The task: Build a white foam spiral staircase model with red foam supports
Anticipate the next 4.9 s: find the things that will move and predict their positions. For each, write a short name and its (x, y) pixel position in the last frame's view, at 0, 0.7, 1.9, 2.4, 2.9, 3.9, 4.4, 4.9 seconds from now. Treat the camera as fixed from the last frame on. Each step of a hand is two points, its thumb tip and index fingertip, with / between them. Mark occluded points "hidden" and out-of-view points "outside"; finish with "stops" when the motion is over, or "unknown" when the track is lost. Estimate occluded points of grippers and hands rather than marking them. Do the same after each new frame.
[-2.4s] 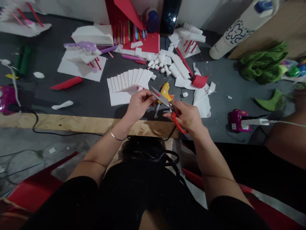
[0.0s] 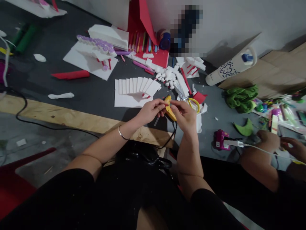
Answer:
white foam spiral staircase model: (135, 91) (135, 91) (142, 86) (144, 86) stops
small red foam support stick: (167, 104) (146, 104) (145, 93) stops
left hand: (165, 105)/(165, 107) (135, 99)/(134, 97) (143, 92)/(142, 79) (143, 97)/(143, 86) (141, 102)/(144, 87) (142, 93)/(146, 84) stops
right hand: (172, 106)/(169, 103) (144, 105)/(143, 104) (145, 96)/(144, 93) (146, 94)/(146, 93) stops

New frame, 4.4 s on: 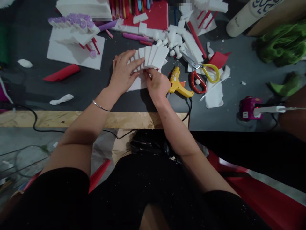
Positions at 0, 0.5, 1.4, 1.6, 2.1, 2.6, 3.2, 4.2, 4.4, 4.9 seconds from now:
yellow hot glue gun: (177, 84) (177, 84) (177, 84) (177, 84) (173, 82) (168, 86) (159, 93) stops
small red foam support stick: (147, 72) (147, 73) (147, 82) (142, 73) (134, 62) (140, 67) (141, 71) (141, 70) (140, 68) (136, 63)
left hand: (142, 73)/(143, 61) (140, 73)/(142, 61) (153, 86)/(147, 83) (146, 74)/(139, 76) (138, 61)/(130, 65) (145, 71)/(137, 71) (147, 74)/(138, 73) (148, 73)/(139, 73) (147, 72)/(138, 72) (142, 66)/(133, 68)
right hand: (145, 72)/(145, 73) (145, 73)/(146, 73) (149, 85)/(148, 86) (155, 85)/(152, 83) (174, 95)/(174, 77) unknown

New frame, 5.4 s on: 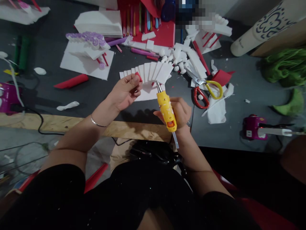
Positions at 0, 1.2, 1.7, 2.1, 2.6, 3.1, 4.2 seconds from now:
yellow hot glue gun: (166, 109) (164, 106) (173, 101) (182, 117) (182, 99) (187, 95) (187, 97)
small red foam support stick: (139, 77) (146, 82) (145, 81) (136, 72) (145, 84) (125, 65) (151, 94)
left hand: (143, 70)/(137, 82) (144, 78)/(146, 78) (147, 77)/(143, 85) (137, 69)/(135, 77) (148, 86)/(142, 85) (129, 69)/(123, 69) (155, 97)/(147, 92)
right hand: (153, 112)/(162, 108) (149, 113)/(161, 107) (156, 109)/(164, 102) (168, 117)/(176, 115) (173, 106)/(181, 102) (181, 104)/(187, 96) (155, 97)/(154, 96)

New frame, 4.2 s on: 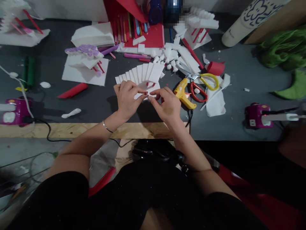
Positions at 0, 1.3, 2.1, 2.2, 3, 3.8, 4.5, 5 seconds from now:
white foam spiral staircase model: (142, 77) (143, 79) (146, 80) (146, 80) (147, 81) (147, 80) stops
small red foam support stick: (146, 94) (148, 86) (150, 86) stops
left hand: (150, 96)/(143, 93) (142, 85)/(136, 72) (146, 88)/(139, 76) (146, 88)/(139, 77) (147, 92)/(140, 77) (143, 92)/(140, 76) (145, 89)/(147, 83) (145, 89)/(146, 83)
right hand: (150, 97)/(149, 96) (148, 89)/(149, 88) (151, 86)/(150, 87) (151, 86)/(150, 87) (150, 89)/(149, 88) stops

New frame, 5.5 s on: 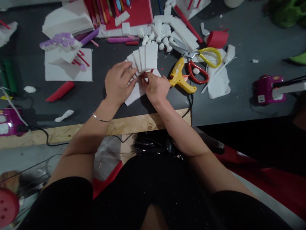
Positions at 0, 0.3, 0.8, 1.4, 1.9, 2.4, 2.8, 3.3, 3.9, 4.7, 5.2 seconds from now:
left hand: (138, 79)/(137, 73) (138, 80)/(138, 72) (137, 81)/(137, 72) (137, 82)/(133, 66) (138, 83)/(130, 67) (139, 81)/(126, 66) (137, 80)/(126, 64) (138, 80)/(128, 66) (139, 78)/(129, 67) (140, 77)/(130, 65) (140, 79)/(132, 65)
right hand: (143, 77)/(143, 77) (144, 79)/(144, 79) (146, 82)/(145, 82) (164, 78)/(160, 79) (156, 84)/(152, 85) (152, 88)/(148, 89) (146, 77)/(142, 78) (142, 75)/(140, 76) (142, 76)/(140, 79) stops

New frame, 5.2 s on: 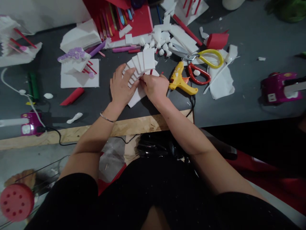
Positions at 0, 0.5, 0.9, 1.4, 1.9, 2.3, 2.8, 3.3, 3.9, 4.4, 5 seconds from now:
white foam spiral staircase model: (140, 72) (139, 71) (140, 72) (140, 72) (139, 71) (139, 71) (139, 71) (139, 73) (136, 77) (140, 84) (142, 63)
left hand: (141, 83)/(135, 71) (140, 82)/(134, 72) (136, 85)/(135, 74) (137, 85)/(135, 76) (139, 87)/(136, 74) (137, 81)/(136, 76) (138, 81)/(135, 75) (138, 86)/(128, 68) (130, 88)/(124, 64) (135, 93)/(130, 63) (109, 73)/(97, 54)
right hand: (143, 80)/(142, 83) (142, 80)/(141, 82) (142, 81)/(144, 84) (156, 77)/(156, 81) (142, 82)/(143, 82) (141, 80)/(143, 81) (144, 81)/(145, 84) (165, 79)/(161, 81) (170, 71)/(164, 66) (161, 76)/(158, 68) (161, 73)/(162, 63)

